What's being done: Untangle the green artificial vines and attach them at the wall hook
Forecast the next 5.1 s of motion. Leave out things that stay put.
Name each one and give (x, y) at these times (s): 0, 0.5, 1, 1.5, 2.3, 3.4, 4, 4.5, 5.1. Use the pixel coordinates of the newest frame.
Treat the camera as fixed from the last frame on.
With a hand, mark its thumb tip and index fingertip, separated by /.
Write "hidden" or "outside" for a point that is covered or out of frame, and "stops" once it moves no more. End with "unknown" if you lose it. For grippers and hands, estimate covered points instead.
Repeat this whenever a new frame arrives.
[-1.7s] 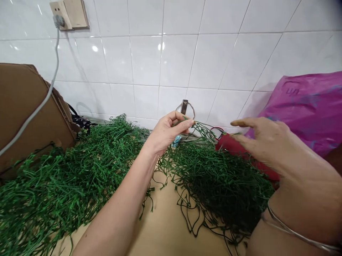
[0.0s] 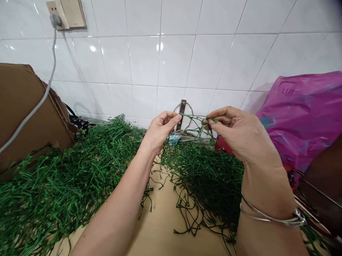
small tangle of green artificial vines: (197, 124) (188, 112) (198, 124) (192, 133) (193, 135) (198, 140) (198, 138) (202, 136) (207, 133)
green artificial vine sprig: hidden hidden hidden hidden hidden hidden (215, 120) (249, 160) hidden
left hand: (184, 115)/(180, 120) (177, 111)/(174, 116) (189, 119)/(184, 125) (195, 125)/(188, 129) (193, 135)/(188, 134) (199, 129)/(190, 140) (203, 132)/(191, 141) (205, 132)/(188, 142) (195, 117)/(185, 128)
right hand: (209, 122)/(207, 118) (238, 122)/(235, 121) (204, 117)/(201, 114) (192, 129)/(192, 130) (194, 126)/(192, 131) (192, 124)/(192, 128) (208, 114)/(206, 112) (241, 130)/(244, 132) (199, 120)/(200, 124)

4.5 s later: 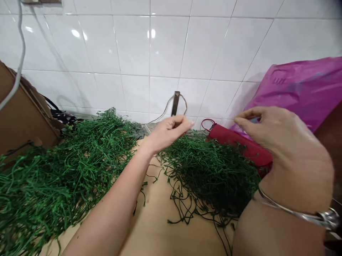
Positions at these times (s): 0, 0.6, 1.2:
small tangle of green artificial vines: (195, 128) (200, 124) (179, 120)
left hand: (198, 123)/(181, 134) (188, 108)/(178, 120) (176, 110)/(178, 110)
right hand: (234, 121)/(237, 123) (192, 111)/(193, 116) (185, 124)/(183, 121)

